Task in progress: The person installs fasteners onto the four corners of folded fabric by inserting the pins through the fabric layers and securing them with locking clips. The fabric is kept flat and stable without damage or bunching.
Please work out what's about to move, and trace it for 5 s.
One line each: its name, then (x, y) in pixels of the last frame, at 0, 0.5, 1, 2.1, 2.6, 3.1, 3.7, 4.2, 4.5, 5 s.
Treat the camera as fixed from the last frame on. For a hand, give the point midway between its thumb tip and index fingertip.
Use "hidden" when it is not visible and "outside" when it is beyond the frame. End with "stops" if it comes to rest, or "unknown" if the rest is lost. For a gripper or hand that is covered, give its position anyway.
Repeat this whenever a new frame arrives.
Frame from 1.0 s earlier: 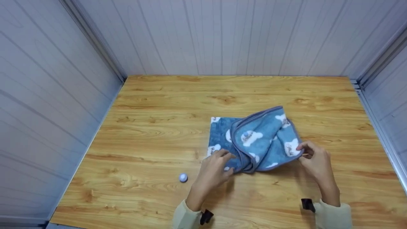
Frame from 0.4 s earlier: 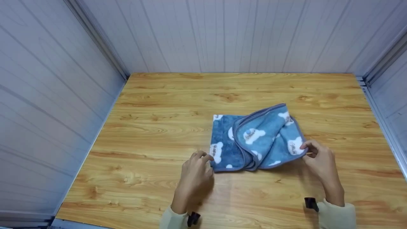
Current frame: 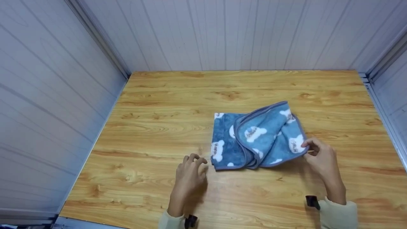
small round pale blue fastener: (188, 173) (189, 173) (193, 169) (233, 149) (251, 145) (270, 141) (282, 141) (287, 142) (286, 145) hidden
left hand: (203, 166) (189, 171) (194, 166) (234, 149) (252, 144) (272, 141) (281, 140) (285, 142) (286, 145) (285, 151)
right hand: (303, 149) (301, 149) (303, 149) (301, 149) (303, 149) (302, 148) (299, 146) (297, 147) stops

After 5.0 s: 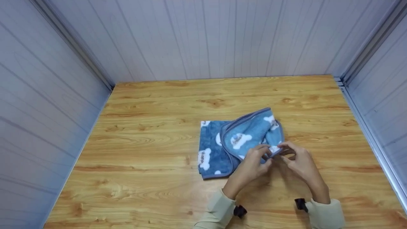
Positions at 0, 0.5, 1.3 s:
left hand: (270, 157) (246, 141) (226, 138)
right hand: (278, 150) (262, 127) (237, 126)

